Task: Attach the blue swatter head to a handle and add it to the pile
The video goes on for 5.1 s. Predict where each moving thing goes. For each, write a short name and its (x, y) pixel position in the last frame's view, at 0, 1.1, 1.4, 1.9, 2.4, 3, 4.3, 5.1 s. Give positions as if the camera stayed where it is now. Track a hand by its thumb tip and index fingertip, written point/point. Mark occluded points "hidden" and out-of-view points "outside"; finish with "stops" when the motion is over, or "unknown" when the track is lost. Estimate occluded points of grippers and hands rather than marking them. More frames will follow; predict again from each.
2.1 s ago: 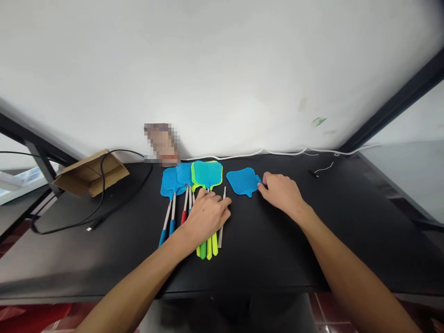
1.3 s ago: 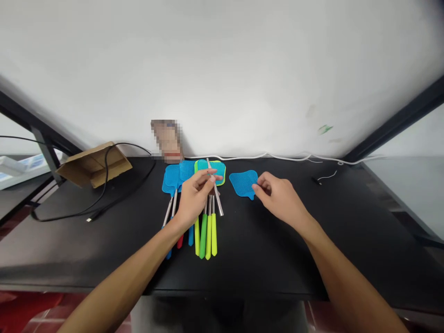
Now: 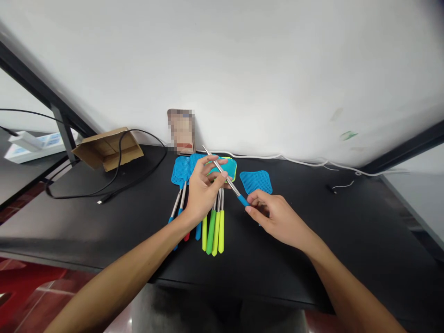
telescopic metal rod: (223, 173) (225, 177) (228, 179) (227, 191) (241, 206) (256, 199) (252, 199) (244, 202)
blue handle grip: (245, 203) (240, 206) (242, 221) (194, 221) (199, 230) (203, 233) (206, 234) (207, 235)
left hand: (228, 172)/(219, 161) (233, 176)/(235, 180) (234, 179)/(236, 184) (236, 181)/(244, 196) (248, 200)/(245, 216) (252, 201)/(246, 216) (252, 199)/(248, 214) (249, 196)/(250, 212)
right hand: (248, 207)/(249, 210) (239, 211)/(237, 210) (238, 214)/(235, 217) (276, 175)/(264, 175) (250, 198)/(251, 210) (285, 171)/(292, 190) (275, 173)/(279, 189) (267, 185)/(263, 205)

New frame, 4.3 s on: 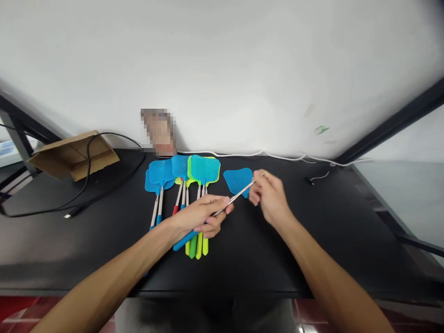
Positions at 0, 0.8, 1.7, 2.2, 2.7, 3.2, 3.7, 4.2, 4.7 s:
blue mesh swatter head: (238, 179) (238, 179) (240, 178) (237, 176) (253, 160) (252, 163) (249, 164) stops
telescopic metal rod: (232, 199) (225, 203) (223, 194) (225, 195) (225, 198) (224, 203) (227, 206) stops
blue handle grip: (186, 240) (186, 241) (207, 234) (208, 234) (208, 239) (207, 245) stops
left hand: (232, 198)/(229, 215) (229, 196)/(231, 212) (229, 193)/(232, 197) (230, 195)/(233, 197) (229, 199)/(233, 197) (230, 196)/(236, 197) (234, 199)/(238, 201) stops
right hand: (253, 171)/(259, 186) (246, 183)/(245, 203) (240, 191)/(255, 176) (239, 184)/(254, 177) (256, 168)/(256, 180) (249, 175)/(249, 178) (249, 176)/(248, 180) stops

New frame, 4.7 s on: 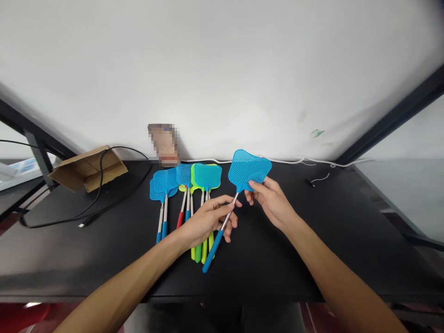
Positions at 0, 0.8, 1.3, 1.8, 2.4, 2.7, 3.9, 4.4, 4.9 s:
blue mesh swatter head: (248, 169) (251, 168) (253, 171) (251, 176) (255, 176) (258, 176) (240, 176) (244, 175) (249, 181)
telescopic metal rod: (230, 211) (230, 214) (232, 221) (228, 219) (228, 229) (229, 229) (225, 220) (230, 229) (230, 232)
blue handle grip: (212, 251) (210, 256) (208, 267) (208, 264) (198, 283) (201, 277) (210, 271) (211, 281) (213, 277)
left hand: (237, 203)/(242, 206) (237, 208)/(240, 216) (238, 212)/(238, 222) (238, 207)/(238, 217) (234, 219)/(229, 227) (237, 214)/(234, 227) (233, 204)/(229, 217) (236, 214)/(233, 227) (237, 209)/(238, 224)
right hand: (248, 182)/(249, 186) (251, 185)/(253, 192) (251, 188)/(259, 204) (247, 188)/(256, 203) (247, 196)/(248, 205) (246, 201)/(257, 212) (230, 203)/(240, 221) (240, 195)/(252, 214) (239, 196)/(253, 213)

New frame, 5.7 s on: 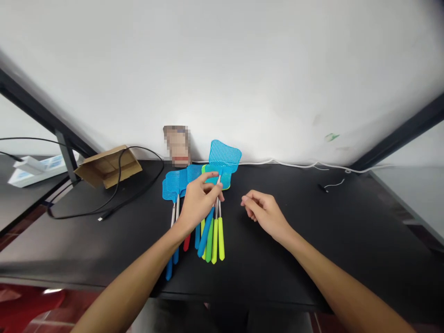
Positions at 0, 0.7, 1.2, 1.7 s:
blue mesh swatter head: (225, 157) (219, 172) (203, 172) (202, 172)
telescopic metal rod: (216, 194) (210, 199) (201, 201) (200, 201)
left hand: (223, 183)/(221, 174) (213, 191)/(210, 180) (202, 190)/(205, 184) (219, 198)/(215, 194)
right hand: (243, 196)/(244, 207) (239, 205)/(241, 213) (239, 207)/(239, 215) (238, 209)/(239, 216)

